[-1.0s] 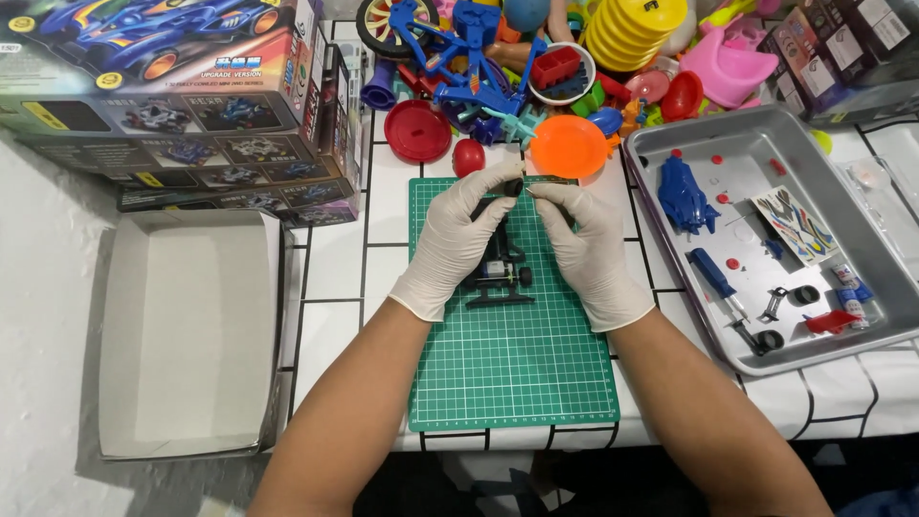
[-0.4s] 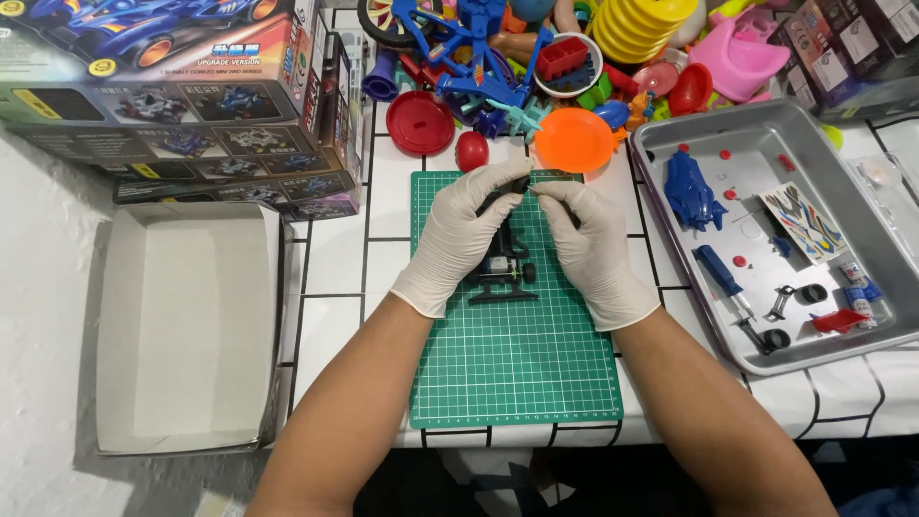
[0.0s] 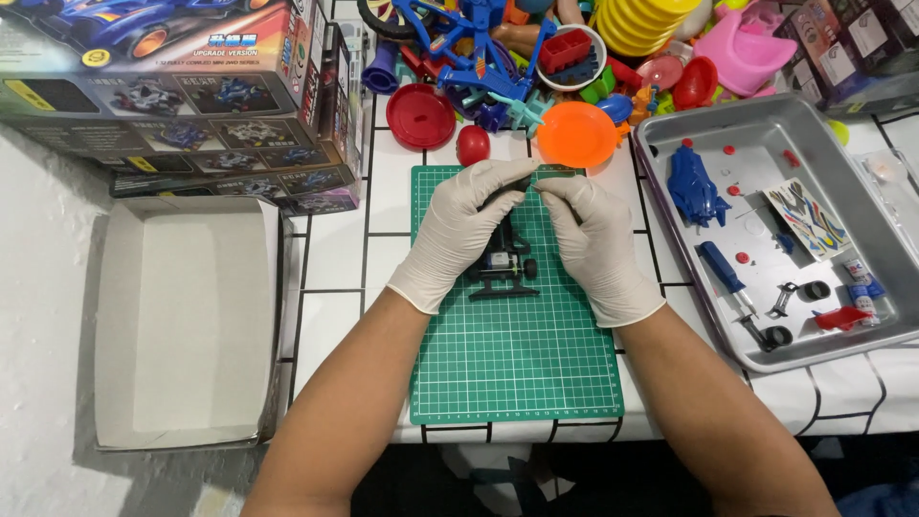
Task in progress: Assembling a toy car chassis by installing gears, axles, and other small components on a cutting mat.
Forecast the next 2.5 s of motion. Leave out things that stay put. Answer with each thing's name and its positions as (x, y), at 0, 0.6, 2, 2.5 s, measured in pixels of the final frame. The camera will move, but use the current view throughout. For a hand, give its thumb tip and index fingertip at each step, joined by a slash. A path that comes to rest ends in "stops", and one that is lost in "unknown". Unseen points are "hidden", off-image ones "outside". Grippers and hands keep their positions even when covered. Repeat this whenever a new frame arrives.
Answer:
small black wheel: (520, 184) (523, 194) (491, 168) hidden
black wheel with metal axle: (538, 181) (537, 192) (559, 193) (536, 191)
left hand: (528, 189)/(537, 159) (527, 200)/(539, 176) (499, 177)/(498, 147) (527, 200)/(539, 177)
right hand: (543, 191)/(536, 180) (539, 197)/(529, 189) (565, 185)/(587, 140) (535, 205)/(543, 178)

